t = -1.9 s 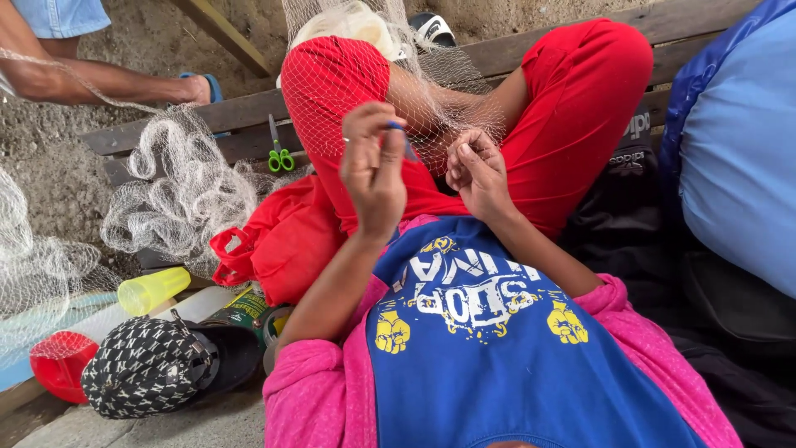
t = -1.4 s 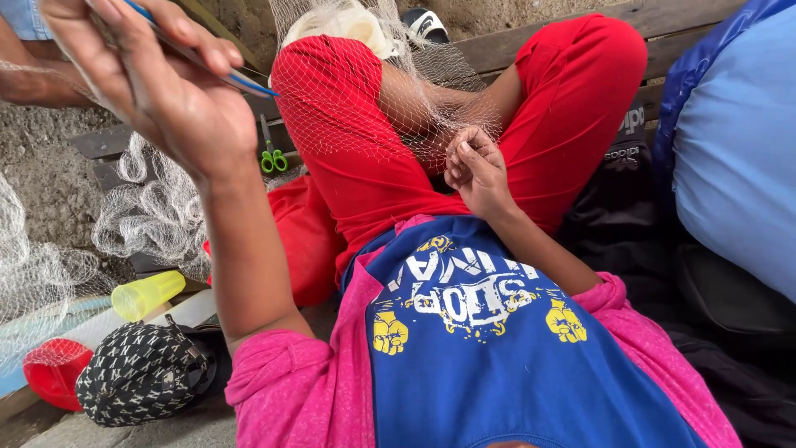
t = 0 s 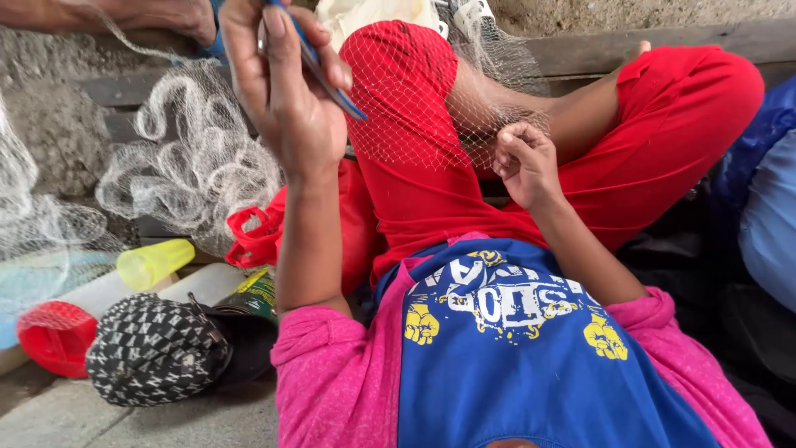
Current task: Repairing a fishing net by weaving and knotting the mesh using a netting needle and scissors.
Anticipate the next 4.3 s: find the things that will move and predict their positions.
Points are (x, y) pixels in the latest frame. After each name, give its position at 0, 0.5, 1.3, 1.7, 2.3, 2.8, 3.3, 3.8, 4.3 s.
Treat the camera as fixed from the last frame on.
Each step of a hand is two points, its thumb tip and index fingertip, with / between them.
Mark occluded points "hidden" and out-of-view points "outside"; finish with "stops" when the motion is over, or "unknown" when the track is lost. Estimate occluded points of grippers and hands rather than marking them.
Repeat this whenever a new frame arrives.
blue netting needle: (313, 62) (534, 197) (500, 127) (473, 130) (504, 120) (515, 123) (513, 130) (510, 133) (521, 132)
green-handled scissors: (313, 128) (313, 128) (305, 117) (313, 123) (330, 117) (454, 188) (454, 176) (454, 172) (297, 117)
white mesh fishing net: (442, 106) (432, 101) (426, 97) (420, 103) (431, 102) (438, 99) (438, 98) (439, 98) (422, 99)
left hand: (276, 16)/(287, 4) (513, 192)/(520, 188) (310, 136)/(299, 130) (317, 138)/(304, 122) (349, 132)/(331, 102) (460, 214)/(465, 182) (461, 198)/(465, 167) (457, 195)/(464, 165) (297, 133)/(292, 122)
right hand: (500, 135)/(507, 139) (480, 210)/(488, 149) (468, 128)/(470, 111) (459, 127)/(458, 123) (471, 127)/(470, 125) (478, 127)/(478, 125) (479, 129)/(479, 129) (478, 134)/(478, 132) (492, 141)/(483, 137)

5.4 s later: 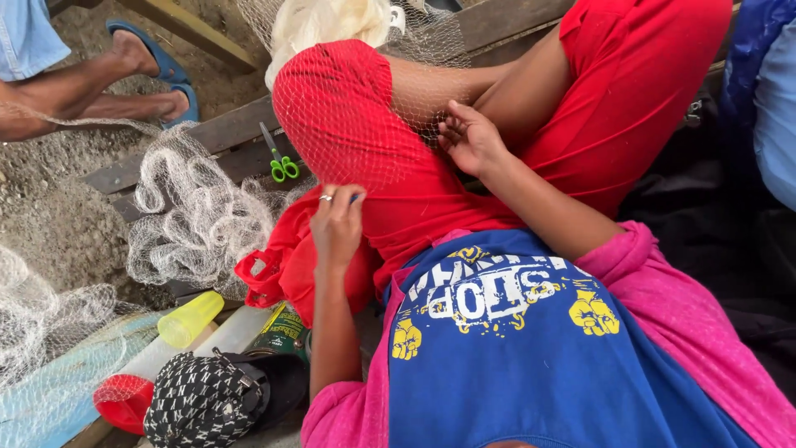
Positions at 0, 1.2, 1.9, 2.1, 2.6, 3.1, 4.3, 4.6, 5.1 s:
blue netting needle: (352, 199) (305, 238) (317, 225) (318, 228) (384, 204) (393, 208) (289, 178) (287, 160) (289, 158)
white mesh fishing net: (373, 112) (384, 132) (384, 136) (377, 130) (432, 95) (487, 80) (438, 85) (423, 91) (358, 120)
left hand: (363, 194)/(363, 192) (320, 236)/(320, 237) (328, 224)/(329, 223) (333, 226)/(334, 226) (393, 203)/(395, 198) (403, 206)/(407, 202) (291, 158)/(310, 167) (301, 144)/(304, 150) (303, 144)/(307, 148)
right hand: (447, 105)/(449, 114) (480, 92)/(478, 74) (486, 90)/(474, 79) (500, 76)/(490, 64) outside outside outside outside (437, 82)/(442, 94)

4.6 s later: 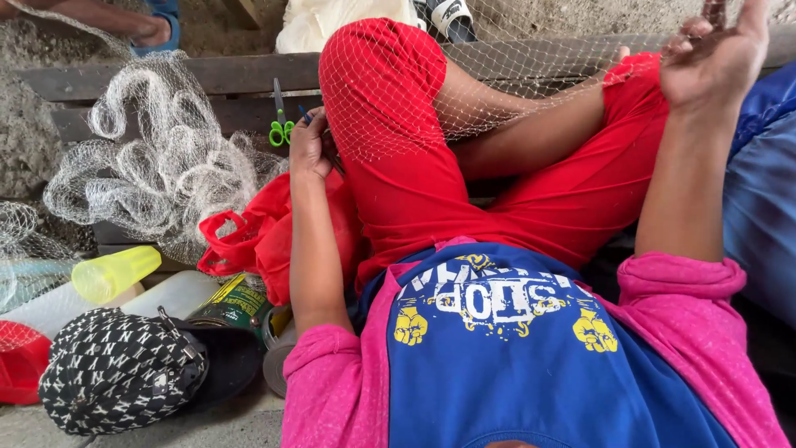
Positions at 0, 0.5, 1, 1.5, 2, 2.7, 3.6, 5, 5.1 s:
blue netting needle: (306, 119) (310, 118) (291, 153) (310, 162) (312, 129) (276, 119) hidden hidden hidden
white mesh fishing net: (473, 93) (403, 100) (392, 105) (411, 94) (433, 100) (425, 101) (445, 99) (458, 86) (446, 87)
left hand: (327, 108)/(326, 115) (329, 108)/(332, 114) (286, 120)/(291, 126) (333, 149)/(333, 148) (334, 107)/(325, 115) (300, 100)/(296, 106) (350, 79)/(358, 86) (327, 104)/(329, 103) (330, 108)/(331, 105)
right hand: outside (500, 86)/(498, 100) (432, 137)/(450, 137) (533, 110)/(525, 114) (547, 107)/(541, 120) (554, 87)/(549, 105) (576, 72)/(573, 87) (603, 69)/(595, 85) (583, 60)/(577, 73)

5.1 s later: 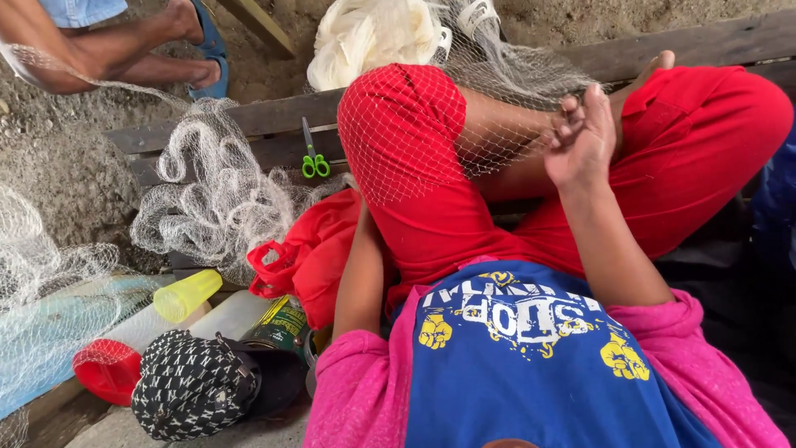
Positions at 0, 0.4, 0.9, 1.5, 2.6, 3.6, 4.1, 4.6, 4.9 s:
blue netting needle: hidden (402, 220) (417, 239) hidden (287, 181) (373, 235) (378, 232) (356, 229) (357, 230)
green-handled scissors: (312, 154) (312, 154) (312, 154) (309, 159) (288, 164) (414, 199) (417, 197) (369, 195) (370, 199)
white mesh fishing net: (454, 124) (446, 119) (418, 139) (428, 135) (431, 140) (436, 138) (438, 139) (429, 143) (417, 144)
left hand: (348, 151)/(349, 148) (418, 197)/(413, 180) (449, 218)/(448, 217) (314, 166)/(308, 166) (306, 178)/(289, 163) (405, 214)/(404, 185) (404, 209)/(409, 185) (364, 213)/(360, 184) (363, 221)/(361, 191)
right hand: (594, 88)/(589, 101) (565, 88)/(559, 97) (468, 141)/(447, 157) (461, 146)/(469, 145) (464, 146)/(472, 149) (461, 154)/(468, 158) (461, 156)/(466, 158) (451, 150)/(460, 159) (438, 155)/(445, 157)

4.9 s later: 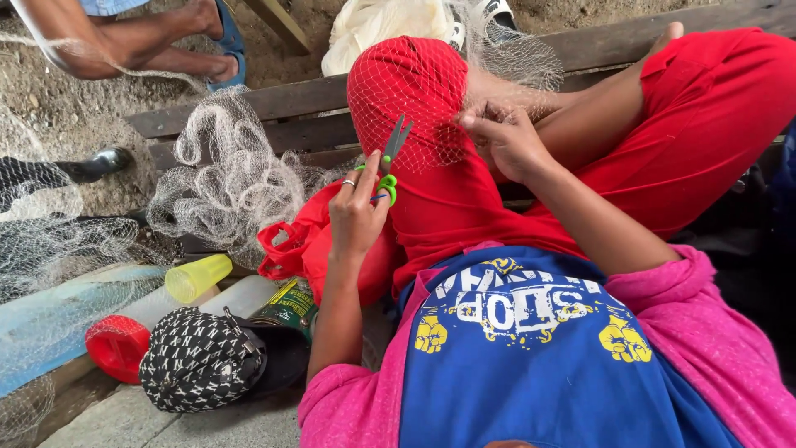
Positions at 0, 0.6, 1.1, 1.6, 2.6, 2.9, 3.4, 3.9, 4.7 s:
blue netting needle: (373, 195) (384, 204) (386, 205) (387, 201) (383, 194) (336, 154) (376, 166) (422, 180) (440, 198)
green-handled scissors: (387, 161) (407, 167) (414, 168) (409, 164) (417, 155) (346, 131) (337, 144) (344, 145) (344, 145)
left hand: (379, 188)/(378, 153) (399, 189)/(398, 157) (402, 190)/(407, 158) (397, 189)/(402, 154) (404, 173)/(413, 145) (360, 148)/(349, 125) (341, 155)/(328, 146) (451, 161)/(454, 161) (470, 179)/(469, 186)
right hand: (457, 117)/(464, 120) (465, 116)/(466, 120) (467, 112)/(469, 114) (473, 108)/(472, 110) (468, 111)/(468, 114) (477, 97)/(476, 102) (465, 125)/(469, 116) (491, 127)/(494, 119) (480, 133)/(472, 132)

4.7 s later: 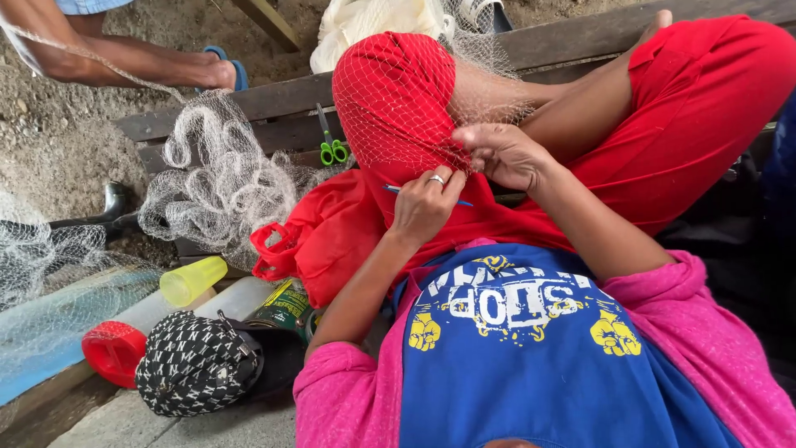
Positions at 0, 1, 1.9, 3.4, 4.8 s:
blue netting needle: (427, 195) (415, 158) (494, 153) (637, 209) (693, 207)
white mesh fishing net: (423, 112) (447, 103) (430, 107) (438, 129) (451, 124)
left hand: (456, 175)/(456, 182) (429, 153)/(435, 130) (514, 157)/(521, 156) (672, 228)/(677, 226) (725, 224)/(737, 225)
right hand: (466, 128)/(458, 127) (483, 116)/(477, 119) (471, 130)/(471, 131) (462, 183)/(467, 166) (473, 165)/(481, 151)

